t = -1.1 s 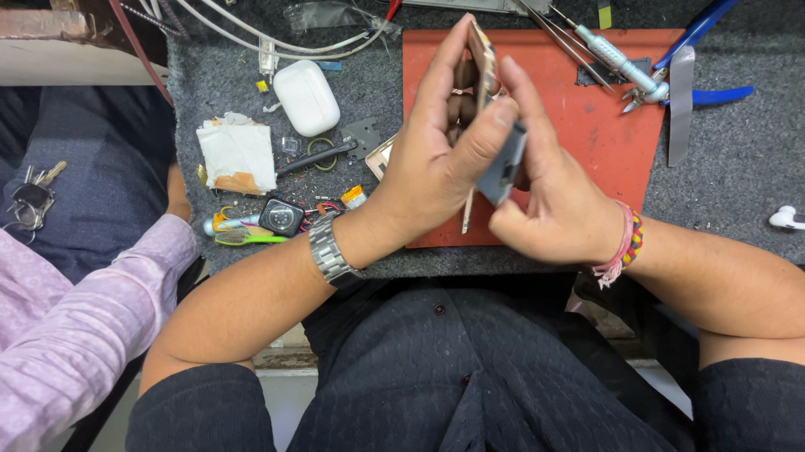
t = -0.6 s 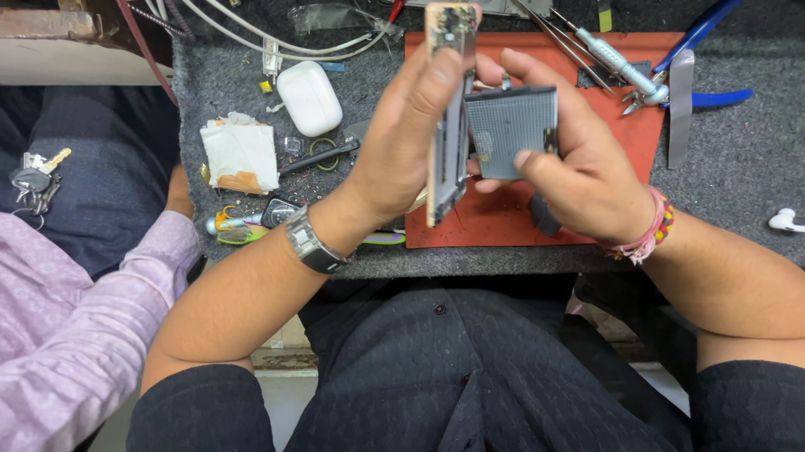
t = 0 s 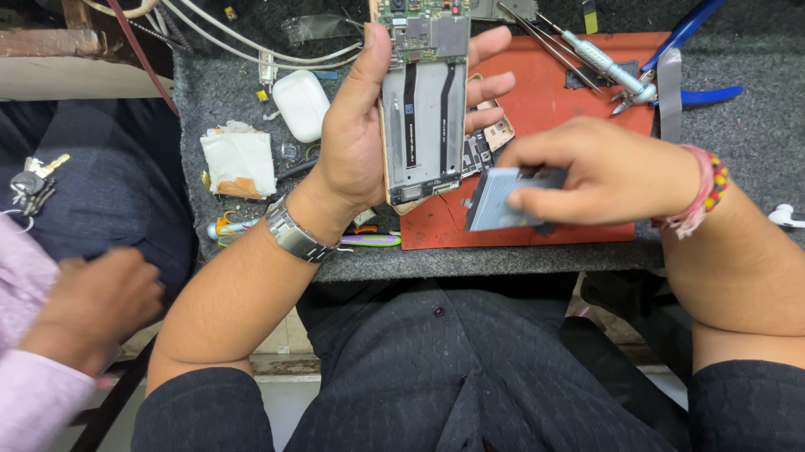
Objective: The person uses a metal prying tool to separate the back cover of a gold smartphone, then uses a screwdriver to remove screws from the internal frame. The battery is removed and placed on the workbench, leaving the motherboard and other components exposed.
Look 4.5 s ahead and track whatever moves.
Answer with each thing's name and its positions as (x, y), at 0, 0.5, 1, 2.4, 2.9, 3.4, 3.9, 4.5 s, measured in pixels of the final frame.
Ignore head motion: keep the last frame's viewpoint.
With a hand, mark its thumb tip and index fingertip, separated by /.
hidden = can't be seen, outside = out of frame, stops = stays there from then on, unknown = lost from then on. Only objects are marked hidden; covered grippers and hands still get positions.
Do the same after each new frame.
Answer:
opened gold smartphone: (425, 94) (444, 110) (453, 118) (405, 77) (404, 76) (406, 95) (436, 133) (448, 138)
gold phone back cover: (475, 151) (475, 151) (475, 151) (475, 151) (475, 151) (475, 151) (475, 151) (450, 149)
black internal phone frame piece: (475, 152) hidden hidden (473, 135) (472, 134) (470, 135) hidden hidden
left hand: (364, 25)/(470, 27) (411, 49)/(486, 50) (437, 62)/(498, 59) outside/(433, 2) outside/(431, 6) (373, 8)/(435, 28) (453, 120)/(461, 89) (472, 160)/(461, 68)
right hand: (524, 201)/(501, 186) (514, 204)/(510, 189) (521, 187)/(532, 175) (497, 174)/(478, 154) (506, 160)/(488, 132) (489, 162)/(462, 81) (534, 117)/(505, 40) (514, 114)/(505, 75)

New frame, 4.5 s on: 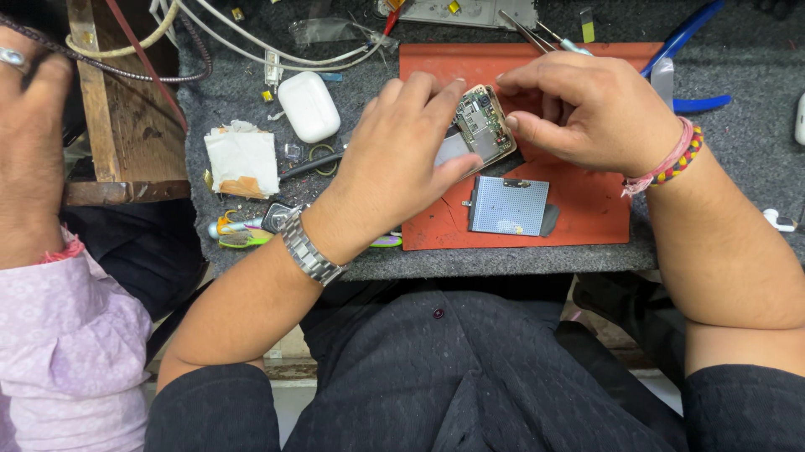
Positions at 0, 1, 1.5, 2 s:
opened gold smartphone: (450, 144) (400, 35) hidden hidden
gold phone back cover: (458, 153) (411, 45) hidden hidden
left hand: (473, 166)/(463, 78) (409, 102)/outside unknown
right hand: (513, 122)/(504, 86) (536, 85)/(529, 47) (530, 93)/(525, 57) (533, 102)/(525, 67)

